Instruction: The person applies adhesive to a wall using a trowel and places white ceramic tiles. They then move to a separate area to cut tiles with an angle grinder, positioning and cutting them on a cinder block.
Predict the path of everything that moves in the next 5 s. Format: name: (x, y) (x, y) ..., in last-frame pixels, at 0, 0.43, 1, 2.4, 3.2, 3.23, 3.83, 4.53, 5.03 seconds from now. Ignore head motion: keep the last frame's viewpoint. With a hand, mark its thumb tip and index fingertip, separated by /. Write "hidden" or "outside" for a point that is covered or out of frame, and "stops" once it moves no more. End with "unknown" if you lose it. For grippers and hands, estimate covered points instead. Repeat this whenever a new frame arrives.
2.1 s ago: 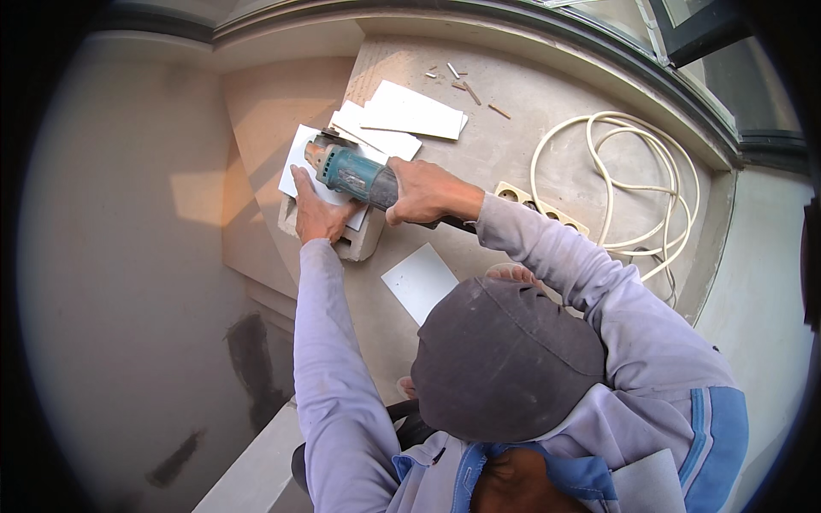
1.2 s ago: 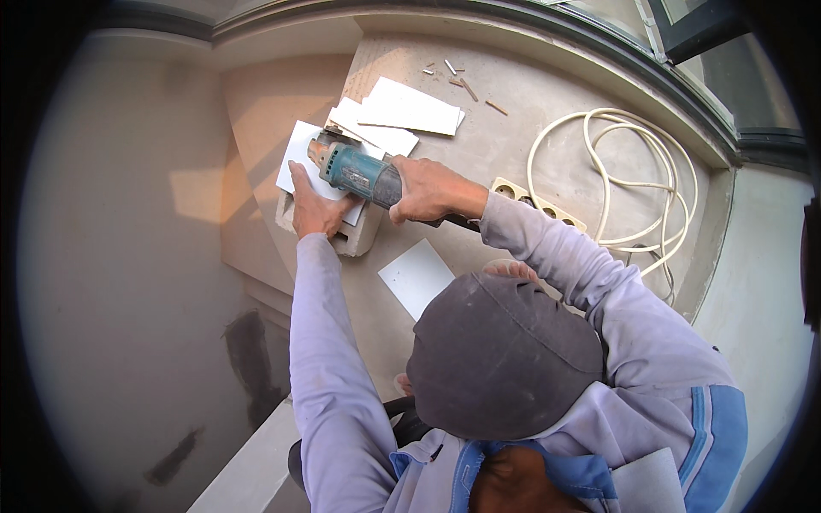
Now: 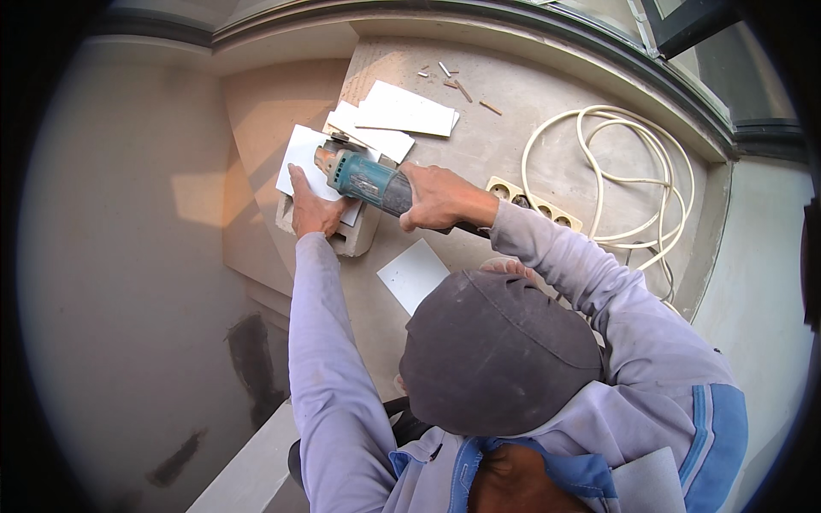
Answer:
teal angle grinder: (371, 182) (376, 183) (381, 185) (388, 190) (390, 190) (391, 190) (419, 170) (424, 182) (471, 147)
right hand: (409, 228)/(415, 184) (416, 229)/(416, 184) (422, 231)/(422, 187) (430, 238)/(430, 191) (433, 240)/(431, 191) (433, 240)/(431, 191) (453, 225)/(456, 180) (461, 241)/(456, 178) (503, 205)/(511, 159)

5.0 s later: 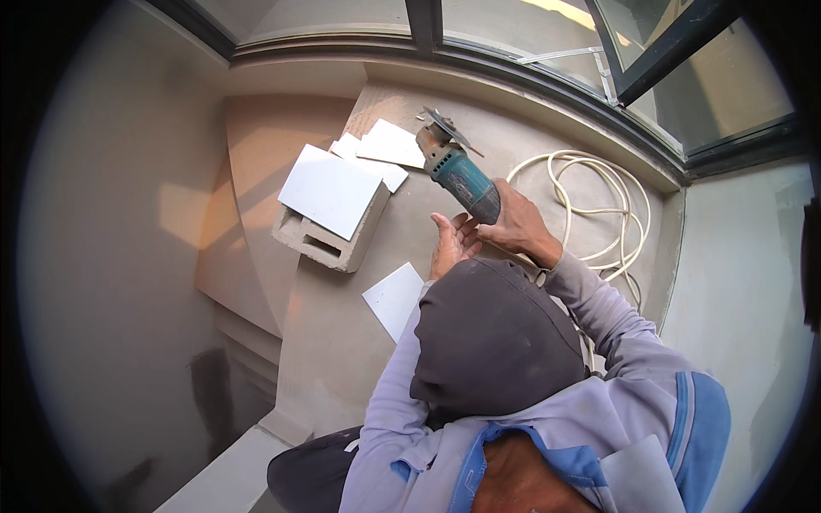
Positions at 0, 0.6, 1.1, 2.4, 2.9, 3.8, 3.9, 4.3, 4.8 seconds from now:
teal angle grinder: (462, 178) (493, 142) (483, 142) (464, 123) stops
white ceramic tile: (330, 191) (346, 187) (309, 196) (412, 319) (414, 319) (412, 336) (409, 342) (411, 348) (395, 357)
white ceramic tile: (398, 303) (398, 303) (398, 303) (398, 303) (398, 303) (416, 361) (360, 349) (358, 356) (340, 356)
left hand: (428, 213)/(465, 213) (320, 189)/(290, 181) (273, 188)/(266, 187) (398, 301)/(388, 281) (410, 313)/(383, 284) (395, 334)/(389, 316) (395, 342)/(392, 326) (397, 353)/(393, 339) (378, 361)/(373, 350)
right hand: (486, 229)/(494, 191) (522, 176)/(519, 143) (522, 179)/(509, 137) (507, 146)/(476, 115) (504, 156)/(473, 120) (490, 156)/(480, 104) (491, 154)/(483, 104) (498, 138)/(478, 109) (493, 140)/(463, 105)

